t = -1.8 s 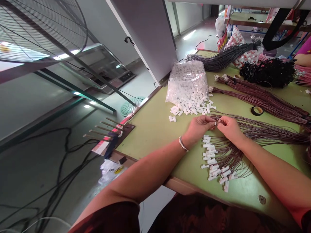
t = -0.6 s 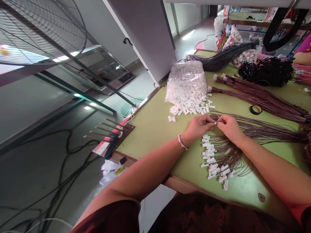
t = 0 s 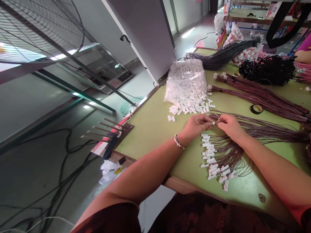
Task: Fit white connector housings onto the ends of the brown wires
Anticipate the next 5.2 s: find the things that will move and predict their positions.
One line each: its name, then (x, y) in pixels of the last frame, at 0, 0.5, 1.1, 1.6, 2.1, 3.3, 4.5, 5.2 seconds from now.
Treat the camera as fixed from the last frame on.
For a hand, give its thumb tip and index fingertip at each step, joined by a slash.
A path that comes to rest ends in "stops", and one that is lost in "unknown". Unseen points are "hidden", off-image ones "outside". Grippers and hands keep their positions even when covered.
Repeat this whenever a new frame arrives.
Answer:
white connector housing: (213, 123) (213, 152) hidden hidden hidden hidden hidden hidden
white connector housing: (173, 118) (173, 118) (174, 116) (209, 122) (209, 122) (211, 124) (205, 133) hidden
white connector housing: (169, 118) (169, 118) (169, 118) (169, 118) (169, 118) (169, 118) (171, 110) (206, 123)
brown wire: (218, 123) (219, 150) hidden hidden hidden hidden hidden hidden
left hand: (215, 125)/(212, 124) (211, 149)/(214, 150) (174, 118)/(176, 117) (212, 120)/(210, 121) (213, 126)/(211, 122) (216, 125)/(211, 124) (175, 113)/(175, 111) (209, 119)/(207, 122)
right hand: (218, 124)/(219, 125) (217, 117)/(217, 120) (215, 123)/(214, 126) (219, 123)/(220, 125) (218, 124)/(219, 126) stops

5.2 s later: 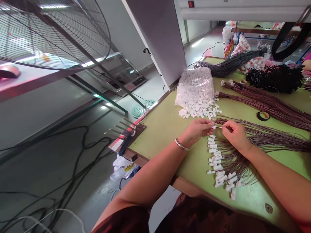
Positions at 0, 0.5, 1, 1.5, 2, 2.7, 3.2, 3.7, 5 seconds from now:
white connector housing: (214, 127) (216, 127) (215, 126) (217, 127) (216, 127) (217, 127) (212, 135) (212, 135) hidden
white connector housing: hidden hidden hidden hidden hidden hidden hidden (196, 114) (214, 125)
left hand: (216, 124)/(214, 126) (219, 129)/(217, 126) (218, 128)/(216, 126) (221, 129)/(218, 127) (220, 127)/(217, 127) (220, 130)/(218, 127) (201, 138)/(201, 140) (196, 117)/(197, 115) (217, 128)/(215, 126)

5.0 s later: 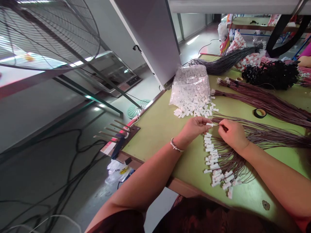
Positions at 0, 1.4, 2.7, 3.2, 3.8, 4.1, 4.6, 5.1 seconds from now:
white connector housing: (210, 124) (212, 124) (215, 127) (216, 128) (216, 125) (216, 127) (211, 124) (214, 126)
left hand: (213, 127)/(211, 125) (214, 125)/(211, 126) (216, 128)/(215, 129) (216, 129)/(215, 129) (218, 124)/(216, 124) (219, 126)/(216, 127) (214, 122)/(211, 122) (216, 128)/(214, 127)

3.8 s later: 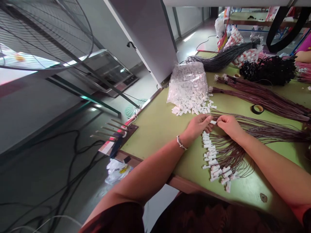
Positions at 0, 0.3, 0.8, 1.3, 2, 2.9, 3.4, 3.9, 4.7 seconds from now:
left hand: (216, 121)/(214, 121) (217, 122)/(214, 124) (211, 118)/(209, 119) (214, 125)/(212, 124) (215, 126)/(214, 125) (214, 126)/(215, 126) (213, 126)/(213, 126) (209, 124)/(211, 118) (203, 115)/(206, 116)

